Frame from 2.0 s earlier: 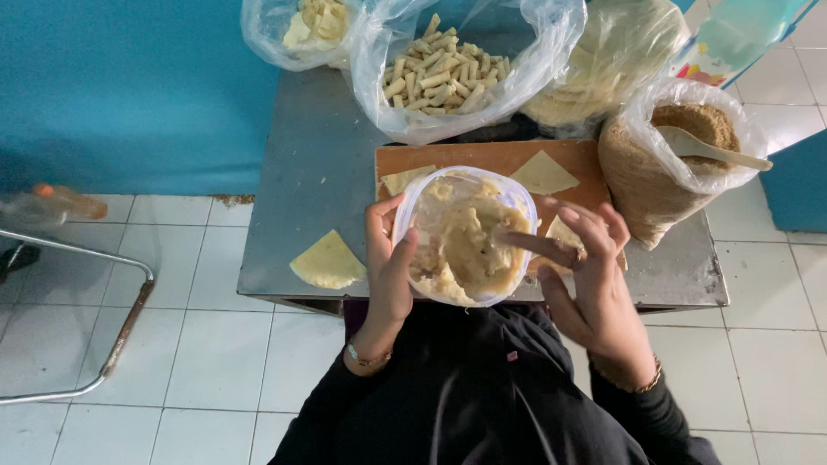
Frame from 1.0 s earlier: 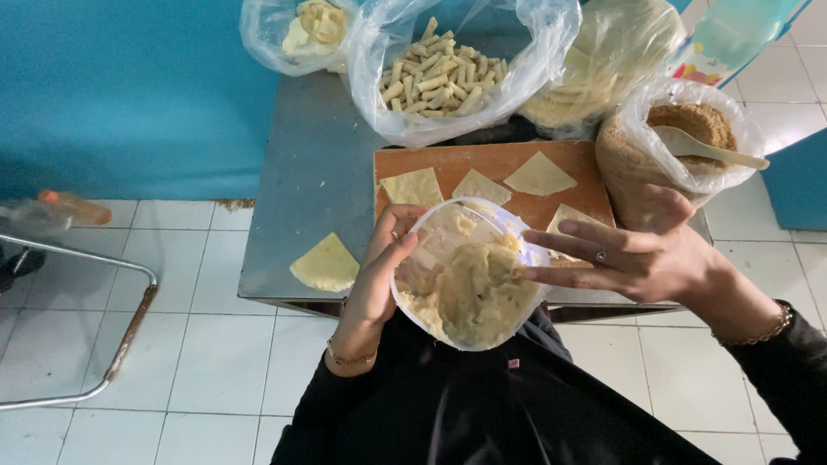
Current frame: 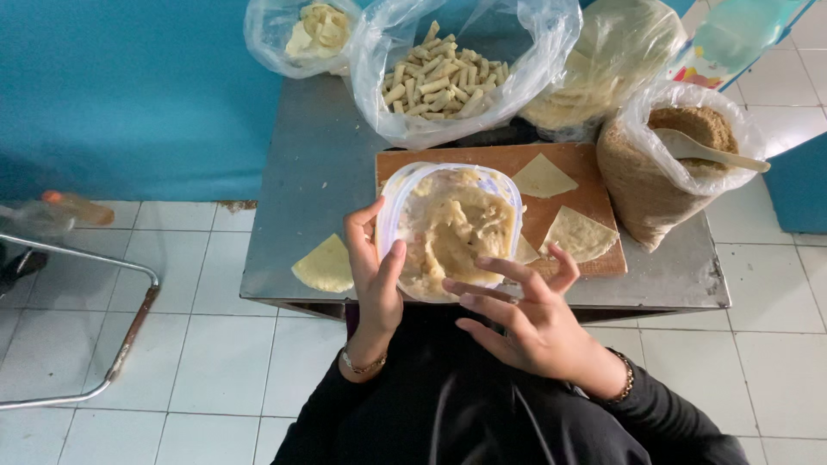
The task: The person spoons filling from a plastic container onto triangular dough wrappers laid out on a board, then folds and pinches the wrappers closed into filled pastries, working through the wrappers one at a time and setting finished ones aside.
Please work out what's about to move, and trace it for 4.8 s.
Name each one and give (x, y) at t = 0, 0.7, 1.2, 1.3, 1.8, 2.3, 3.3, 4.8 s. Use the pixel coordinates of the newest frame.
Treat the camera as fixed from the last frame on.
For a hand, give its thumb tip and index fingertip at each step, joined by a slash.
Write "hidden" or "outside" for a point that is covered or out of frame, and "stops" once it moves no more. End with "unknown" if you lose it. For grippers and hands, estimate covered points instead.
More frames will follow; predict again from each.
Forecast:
plastic container of pale filling: (451, 232) (447, 231) (295, 175) (294, 174) (317, 169) stops
left hand: (399, 241)/(381, 201) (401, 244)/(378, 207) (267, 197)/(241, 198) (261, 193)/(241, 196) (271, 191)/(242, 182) (409, 188)/(412, 170) (411, 213)/(418, 193) (430, 280)/(432, 250)
right hand: (464, 318)/(470, 292) (460, 303)/(466, 287) (525, 271)/(559, 215) (522, 264)/(545, 211) (501, 263)/(518, 214) (513, 261)/(538, 210) (521, 256)/(537, 206) (450, 256)/(421, 228)

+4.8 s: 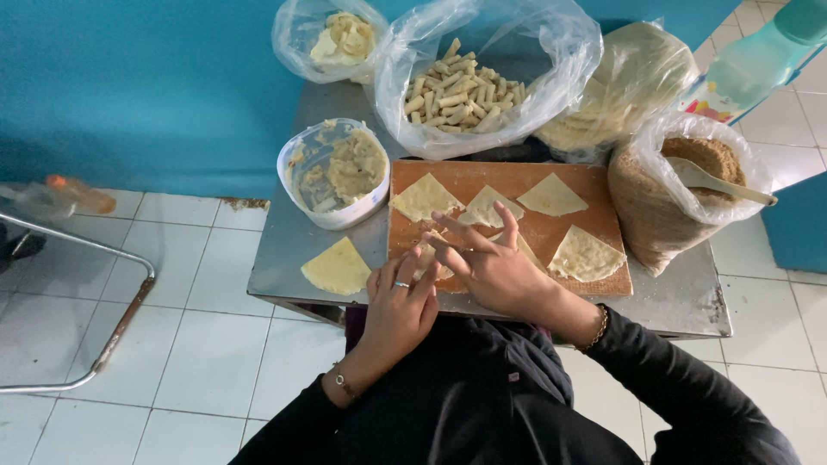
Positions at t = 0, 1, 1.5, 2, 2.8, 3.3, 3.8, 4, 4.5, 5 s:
left hand: (433, 290)/(436, 261) (434, 290)/(439, 257) (505, 306)/(513, 272) (509, 300)/(516, 265) (512, 293)/(516, 264) (576, 312)/(576, 268) (587, 310)/(580, 260) stops
right hand: (454, 268)/(428, 238) (518, 248)/(494, 221) (550, 262)/(535, 229) (540, 254)/(513, 225) (569, 256)/(543, 225) (616, 267)/(607, 238) (630, 269)/(620, 235) (615, 266)/(593, 227) (603, 279)/(573, 248) (614, 254)/(586, 223)

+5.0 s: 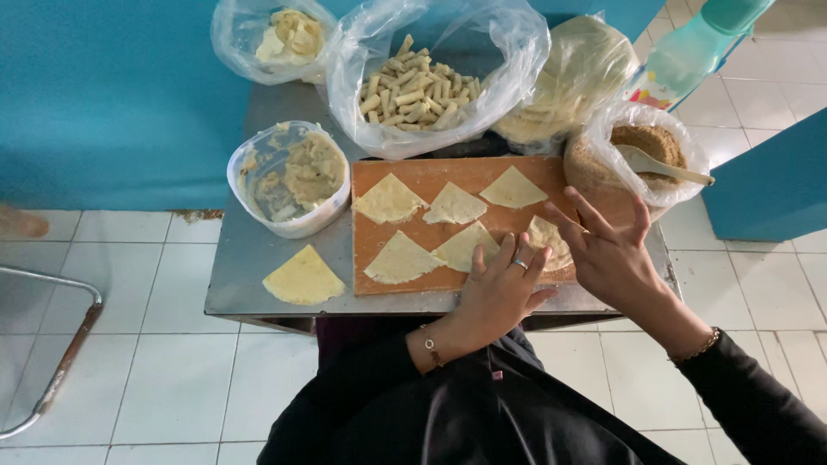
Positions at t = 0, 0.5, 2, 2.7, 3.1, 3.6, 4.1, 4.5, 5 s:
left hand: (552, 291)/(544, 245) (549, 297)/(541, 248) (527, 239)/(508, 202) (526, 239)/(507, 196) (525, 236)/(513, 187) (524, 237)/(508, 200) (523, 233)/(509, 202) (525, 233)/(511, 196) (525, 237)/(512, 207)
right hand: (575, 240)/(547, 212) (563, 253)/(539, 230) (535, 192)/(522, 165) (533, 195)/(515, 166) (526, 202)/(515, 169) (545, 200)/(529, 170) (541, 203)/(530, 175) (540, 211)/(524, 188) (547, 210)/(525, 187)

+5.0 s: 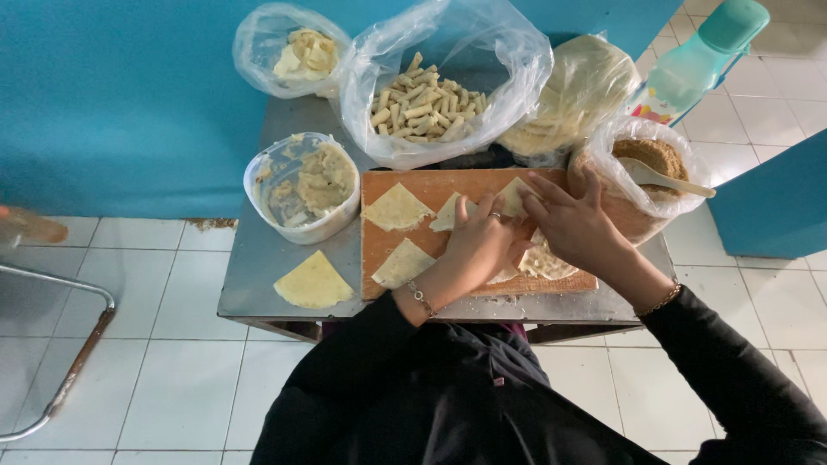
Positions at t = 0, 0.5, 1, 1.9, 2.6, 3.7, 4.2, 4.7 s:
plastic container of pale filling: (302, 186) (302, 186) (302, 186) (302, 186) (302, 186) (311, 182) (320, 192) (322, 190)
left hand: (531, 248)/(518, 219) (525, 250)/(519, 220) (522, 253)/(520, 220) (525, 249)/(520, 219) (406, 223)/(401, 201) (278, 203)/(251, 174) (301, 243)/(262, 178) (305, 248)/(269, 181)
right hand: (552, 221)/(530, 199) (542, 222)/(534, 180) (544, 220)/(537, 195) (548, 216)/(532, 194) (546, 216)/(540, 194) (563, 219)/(547, 200) (419, 242)/(381, 219) (367, 256)/(340, 235)

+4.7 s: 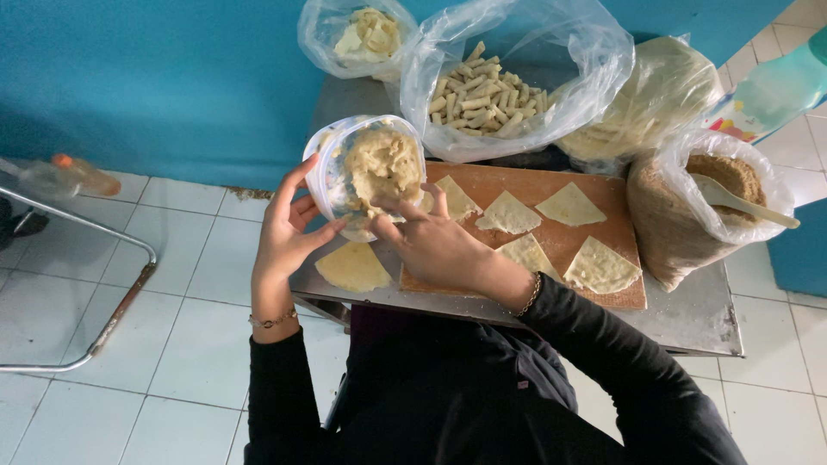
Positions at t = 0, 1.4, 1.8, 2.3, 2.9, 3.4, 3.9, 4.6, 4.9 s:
left hand: (342, 230)/(316, 159) (418, 215)/(406, 178) (498, 249)/(499, 224) (502, 252)/(501, 230) (508, 254)/(512, 229) (499, 255)/(511, 234) (460, 236)/(462, 212) stops
right hand: (402, 245)/(378, 221) (542, 227)/(512, 199) (534, 223)/(524, 209) (538, 226)/(503, 200) (544, 221)/(527, 199) (534, 230)/(520, 217) (490, 206)/(476, 177) (473, 210)/(453, 174) (466, 213)/(443, 176)

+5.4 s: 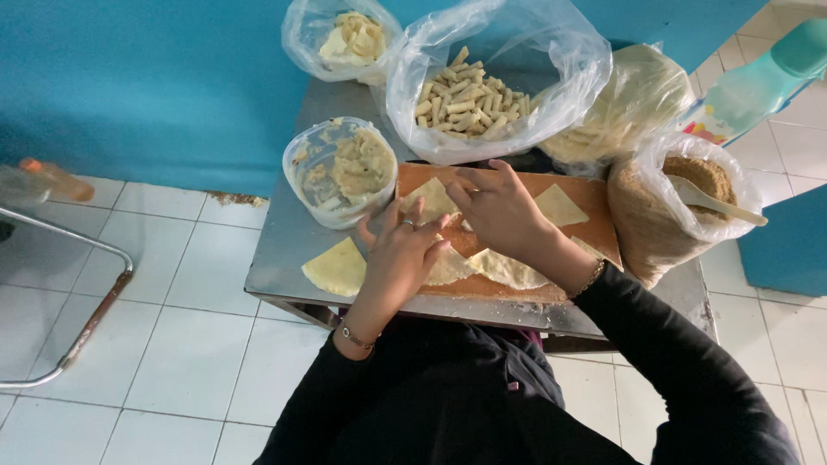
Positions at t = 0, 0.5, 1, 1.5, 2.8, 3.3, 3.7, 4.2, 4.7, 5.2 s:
left hand: (445, 244)/(448, 217) (441, 244)/(439, 224) (433, 245)/(431, 233) (426, 242)/(433, 227) (420, 241)/(425, 226) (420, 239)/(427, 225) (423, 240)/(429, 227) (459, 269)/(452, 272) (446, 267)/(443, 270) (448, 269)/(445, 273)
right hand: (470, 214)/(453, 181) (475, 223)/(454, 201) (455, 242)/(431, 217) (470, 221)/(443, 198) (478, 237)/(435, 214) (505, 219)/(495, 190) (532, 213)/(522, 188) (773, 252)/(792, 264) (732, 220)/(754, 237) (715, 212)/(715, 217)

